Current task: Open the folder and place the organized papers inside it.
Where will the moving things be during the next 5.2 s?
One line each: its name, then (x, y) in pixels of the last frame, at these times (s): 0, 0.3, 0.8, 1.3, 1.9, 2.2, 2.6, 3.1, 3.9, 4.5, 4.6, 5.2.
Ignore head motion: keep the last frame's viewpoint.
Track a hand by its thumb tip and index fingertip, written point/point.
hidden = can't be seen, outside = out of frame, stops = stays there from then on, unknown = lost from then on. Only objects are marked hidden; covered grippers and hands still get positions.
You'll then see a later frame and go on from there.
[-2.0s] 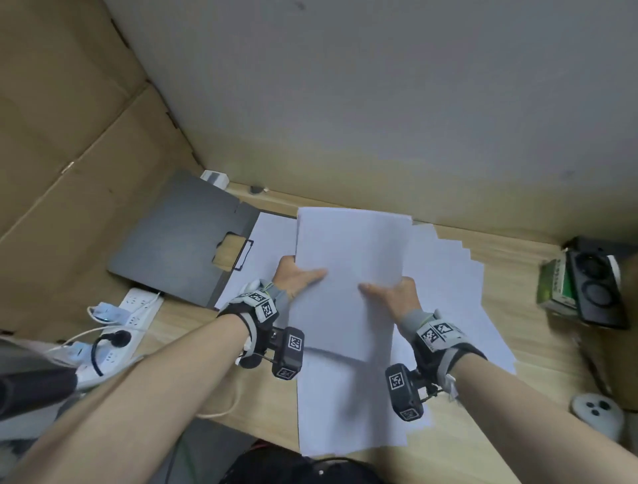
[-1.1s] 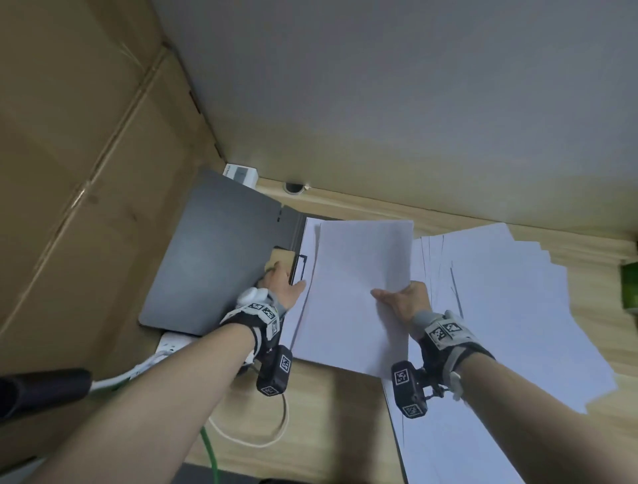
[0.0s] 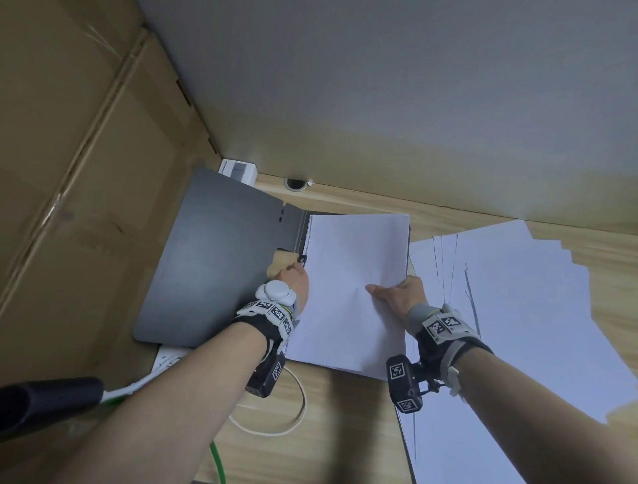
stack of white paper: (351, 293) (348, 291) (348, 294) (320, 279) stops
stack of white paper: (533, 337) (533, 337) (533, 337) (533, 337) (533, 337) (543, 347) (538, 324) (480, 339) (509, 326) (478, 348) (480, 352) (485, 355)
left hand: (308, 315)/(300, 297) (294, 282)/(292, 274) (309, 282)/(296, 269) (443, 340)/(436, 334) (492, 406)/(489, 364) (494, 397)/(490, 365) (532, 351)/(523, 353) (458, 375)/(461, 371) (434, 354)/(425, 343) (463, 366)/(440, 372) (454, 376)/(447, 379) (447, 381)/(443, 383)
right hand: (366, 286)/(378, 291) (363, 285)/(378, 291) (406, 300)/(410, 293) (523, 353)/(528, 353) (585, 405)/(607, 398) (628, 408)/(633, 418) (601, 386)/(614, 399) (576, 384)/(578, 374) outside (543, 402)/(555, 417) (546, 400)/(566, 417) (603, 408)/(613, 413)

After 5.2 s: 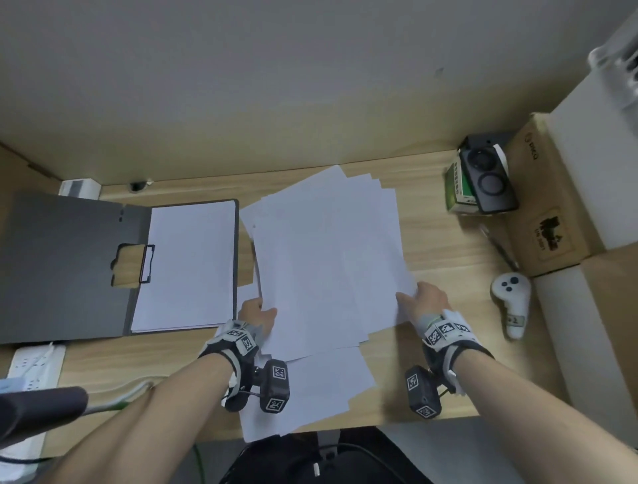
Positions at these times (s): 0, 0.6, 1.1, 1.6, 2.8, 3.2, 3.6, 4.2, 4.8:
stack of white paper: (317, 284) (324, 260) (305, 293) (302, 251) (281, 250) (217, 271) (191, 263) (174, 261) (171, 264)
left hand: (273, 312)/(273, 316) (256, 301)/(253, 295) (282, 302)/(276, 313) (270, 286)/(257, 282) (248, 256)/(249, 253) (171, 292)/(174, 291) (151, 265)/(135, 265) (141, 266)/(145, 267) (152, 263)/(141, 266)
right hand: (403, 296)/(415, 299) (429, 260)/(427, 271) (347, 310)/(363, 323) (336, 278)/(351, 263) (299, 251)/(308, 247) (235, 278)/(244, 275) (209, 267)/(225, 264) (195, 264)/(213, 262) (217, 263)/(220, 260)

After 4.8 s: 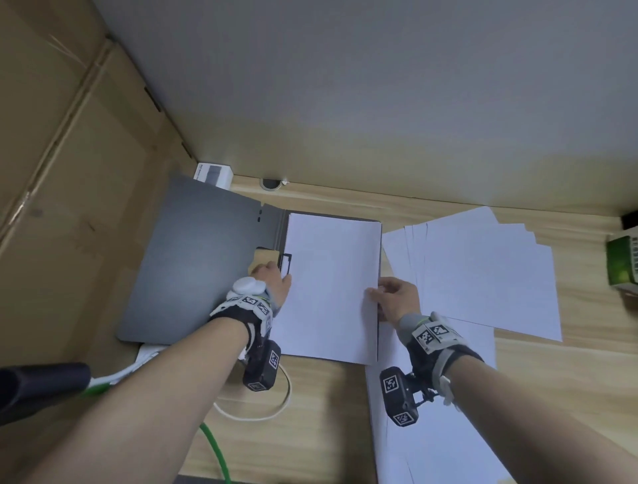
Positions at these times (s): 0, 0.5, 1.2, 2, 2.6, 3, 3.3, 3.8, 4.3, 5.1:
stack of white paper: (329, 287) (312, 269) stops
stack of white paper: (434, 419) (434, 419) (452, 403) (499, 407) (438, 373) (412, 393) (433, 389) (480, 374) (436, 393) (512, 288)
left hand: (287, 273)/(270, 272) (339, 304)/(338, 303) (422, 415)/(423, 407) (434, 397)/(429, 398) (429, 383)/(420, 371) (354, 398)/(363, 403) (359, 384)/(368, 391) (365, 374)/(369, 385) (424, 396)/(416, 389) (477, 327)/(463, 301)
right hand: (368, 293)/(370, 289) (468, 332)/(465, 325) (508, 416)/(530, 397) (575, 445)/(578, 455) (492, 402)/(505, 399) (487, 398)/(503, 397) (525, 392)/(540, 405) (592, 369)/(591, 380) (496, 397)/(491, 394) (584, 322)/(607, 309)

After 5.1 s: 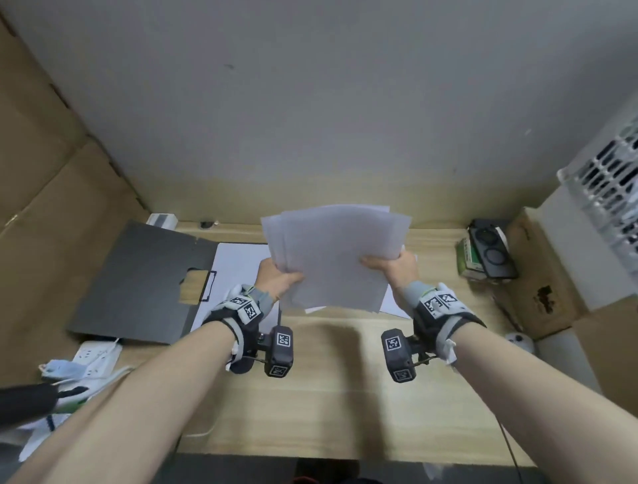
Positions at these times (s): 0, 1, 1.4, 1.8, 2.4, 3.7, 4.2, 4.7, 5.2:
stack of white paper: (335, 257) (352, 293) (339, 329) (298, 330) (258, 294) (241, 289) stops
stack of white paper: (356, 266) (356, 266) (356, 266) (356, 266) (356, 266) (356, 266) (356, 266) (331, 250) (384, 308)
left hand: (304, 278)/(299, 266) (329, 301)/(323, 285) (321, 323)/(312, 318) (270, 322)/(269, 320) (218, 289)/(200, 287) (207, 305)/(207, 297) (214, 288)/(204, 290) (257, 279)/(256, 277) (333, 341)/(337, 338)
right hand: (363, 265)/(371, 254) (371, 297)/(375, 286) (361, 309)/(363, 308) (316, 320)/(321, 318) (271, 283)/(282, 288) (257, 279)/(268, 284) (259, 281)/(265, 284) (344, 299)/(343, 291) (370, 337)/(370, 335)

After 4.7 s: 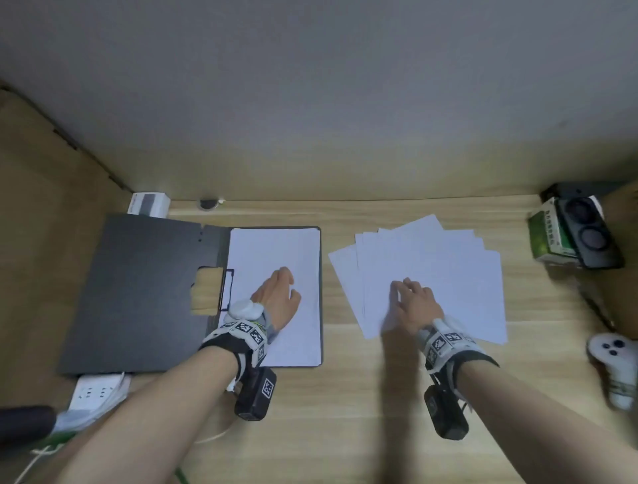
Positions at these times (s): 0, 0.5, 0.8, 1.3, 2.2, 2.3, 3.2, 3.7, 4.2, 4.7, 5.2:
stack of white paper: (424, 279) (435, 360) (430, 363) (429, 366) (435, 375) (426, 368) (399, 369) (414, 341) (377, 367) (405, 359) (435, 328)
left hand: (289, 287)/(286, 283) (395, 364)/(394, 351) (404, 375)/(396, 359) (391, 362)/(395, 348) (381, 378)/(371, 379) (366, 367)/(361, 366) (297, 378)/(305, 386) (303, 366)/(310, 365) (348, 375)/(333, 376) (335, 379)/(338, 382) (336, 369)/(333, 363)
right hand: (398, 302)/(394, 289) (436, 351)/(436, 348) (473, 359)/(483, 345) (460, 377)/(478, 363) (484, 358)/(497, 374) (489, 357)/(505, 355) (476, 381)/(488, 390) (505, 335)/(505, 349) (413, 377)/(415, 384) (475, 383)/(491, 383) (529, 343)/(521, 352)

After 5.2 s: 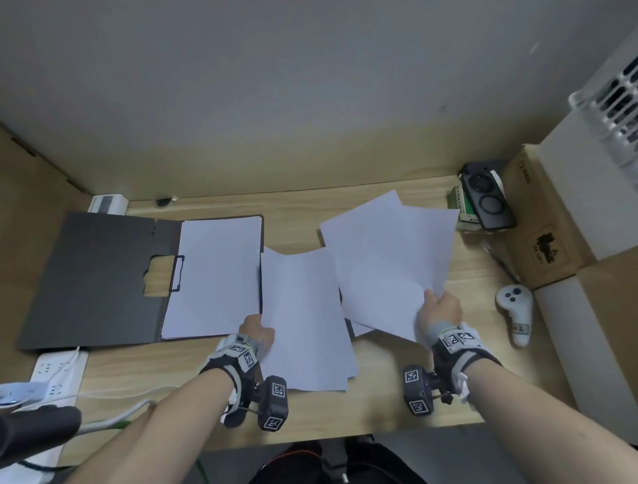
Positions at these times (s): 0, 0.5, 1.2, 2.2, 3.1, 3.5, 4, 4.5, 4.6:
stack of white paper: (354, 289) (334, 304) (325, 304) (325, 258) (269, 277) (236, 282) (207, 275) (217, 279) (218, 280)
left hand: (268, 331)/(268, 328) (286, 314)/(286, 322) (293, 315)/(293, 310) (294, 265)/(290, 253) (241, 277)/(237, 271) (175, 279)/(161, 279) (170, 273)/(172, 274) (173, 285)/(167, 283) (176, 281)/(169, 280)
right hand: (431, 294)/(428, 303) (374, 314)/(374, 320) (354, 317)/(375, 297) (345, 257)/(352, 247) (283, 271)/(290, 263) (245, 271)/(256, 268) (220, 267)/(229, 262) (228, 272)/(257, 268) (231, 271)/(256, 270)

